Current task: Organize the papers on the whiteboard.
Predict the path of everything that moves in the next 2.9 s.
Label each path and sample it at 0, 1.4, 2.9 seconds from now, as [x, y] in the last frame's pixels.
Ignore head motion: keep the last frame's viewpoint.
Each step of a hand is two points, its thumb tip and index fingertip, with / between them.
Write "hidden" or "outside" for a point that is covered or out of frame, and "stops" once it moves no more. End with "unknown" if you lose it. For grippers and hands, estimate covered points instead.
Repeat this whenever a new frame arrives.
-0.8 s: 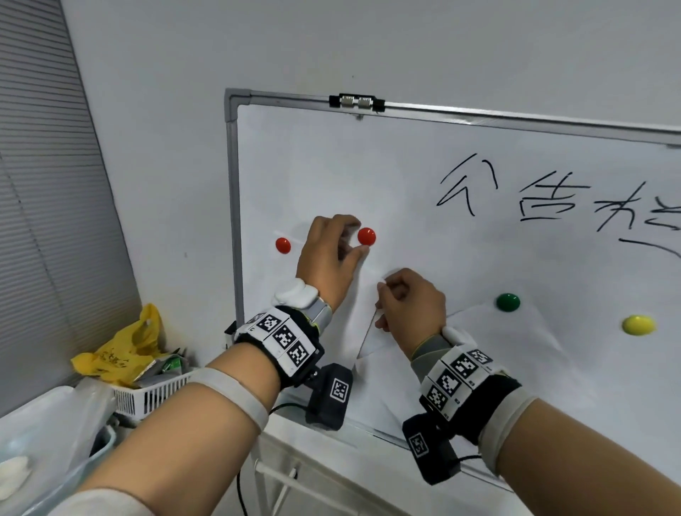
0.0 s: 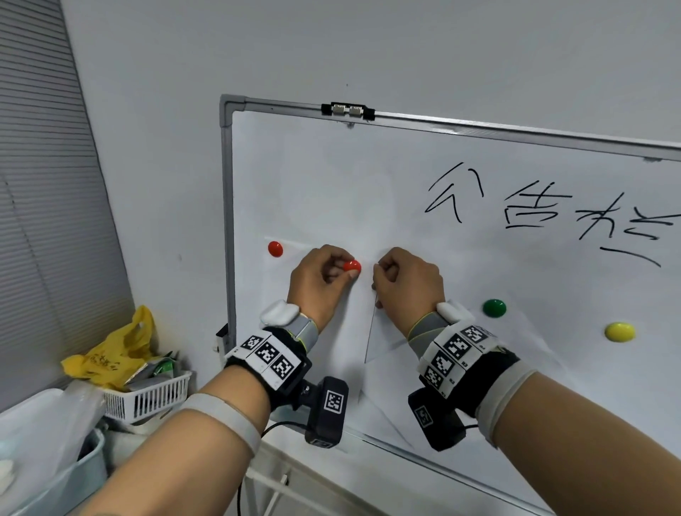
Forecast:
red round magnet: [351, 266] [393, 274] [393, 274]
white paper sheet: [319, 325] [371, 337] [371, 337]
white paper sheet: [484, 356] [490, 388] [578, 410]
left hand: [354, 272]/[352, 262] [557, 373]/[570, 357] [639, 349]/[634, 339]
right hand: [379, 267]/[380, 275] [594, 426]/[592, 414] [676, 348]/[679, 357]

